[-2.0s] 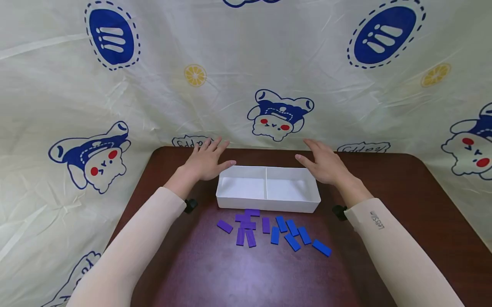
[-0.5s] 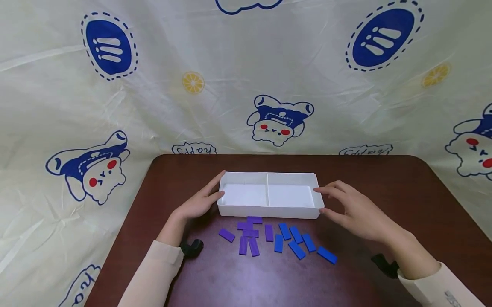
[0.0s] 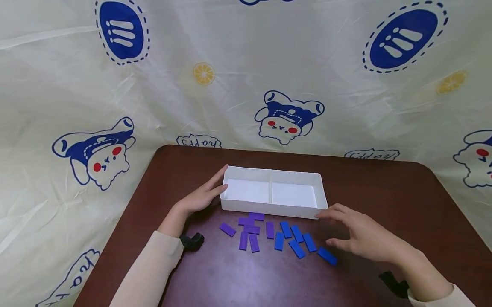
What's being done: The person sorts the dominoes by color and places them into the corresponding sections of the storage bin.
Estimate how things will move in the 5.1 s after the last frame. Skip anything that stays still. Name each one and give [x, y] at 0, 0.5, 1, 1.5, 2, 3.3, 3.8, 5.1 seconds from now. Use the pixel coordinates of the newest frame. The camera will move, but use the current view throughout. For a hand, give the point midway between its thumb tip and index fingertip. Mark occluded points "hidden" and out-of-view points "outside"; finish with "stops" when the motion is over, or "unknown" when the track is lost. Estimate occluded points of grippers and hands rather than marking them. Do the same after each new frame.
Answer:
blue domino: [327, 256] [327, 256] [329, 256] [328, 256] [329, 249] [330, 201] [330, 194] [319, 179]
right hand: [328, 229] [334, 255] [331, 255] [332, 256] [333, 250] [336, 205] [336, 196] [325, 182]

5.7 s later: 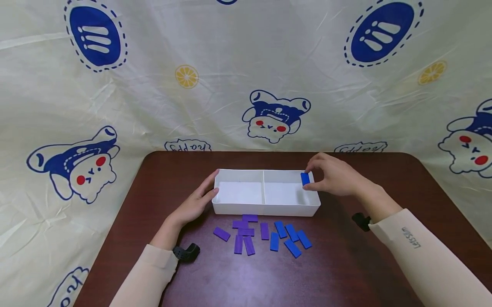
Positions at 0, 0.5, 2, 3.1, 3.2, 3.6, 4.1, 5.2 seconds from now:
blue domino: [305, 179] [305, 182] [301, 185] [302, 188] stops
right hand: [312, 181] [312, 184] [307, 187] stops

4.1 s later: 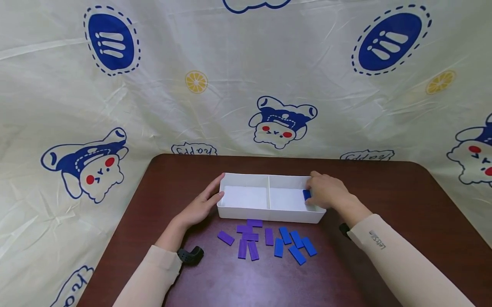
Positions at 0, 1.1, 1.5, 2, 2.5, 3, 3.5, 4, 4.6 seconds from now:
right hand: [313, 197] [312, 196] [311, 193] [313, 188] [313, 194] [316, 208] [315, 232] [312, 244] [316, 248]

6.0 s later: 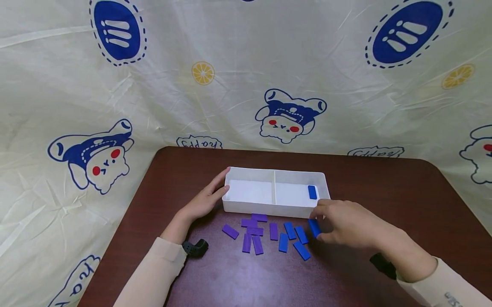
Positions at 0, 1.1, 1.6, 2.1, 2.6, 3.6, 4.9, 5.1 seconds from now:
blue domino: [314, 228] [316, 200] [315, 191] [311, 184] [307, 183] [303, 190] stops
right hand: [321, 228] [322, 202] [321, 193] [318, 186] [313, 185] [309, 191] stops

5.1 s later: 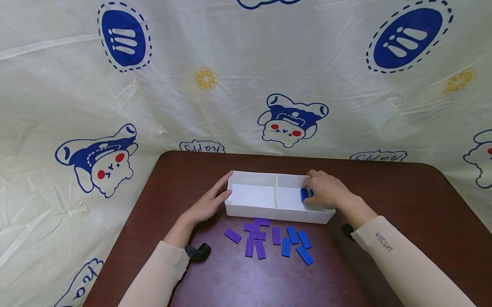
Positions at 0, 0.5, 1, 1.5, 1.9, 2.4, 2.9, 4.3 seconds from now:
right hand: [310, 195] [311, 195] [311, 195] [312, 195] [312, 196] [311, 195] [312, 193] [322, 197]

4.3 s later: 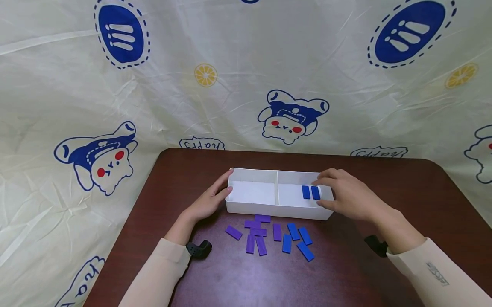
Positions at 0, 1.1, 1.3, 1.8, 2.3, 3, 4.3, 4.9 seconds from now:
right hand: [322, 193] [318, 220] [317, 224] [312, 234] [310, 236] [310, 235] [312, 231] [314, 227]

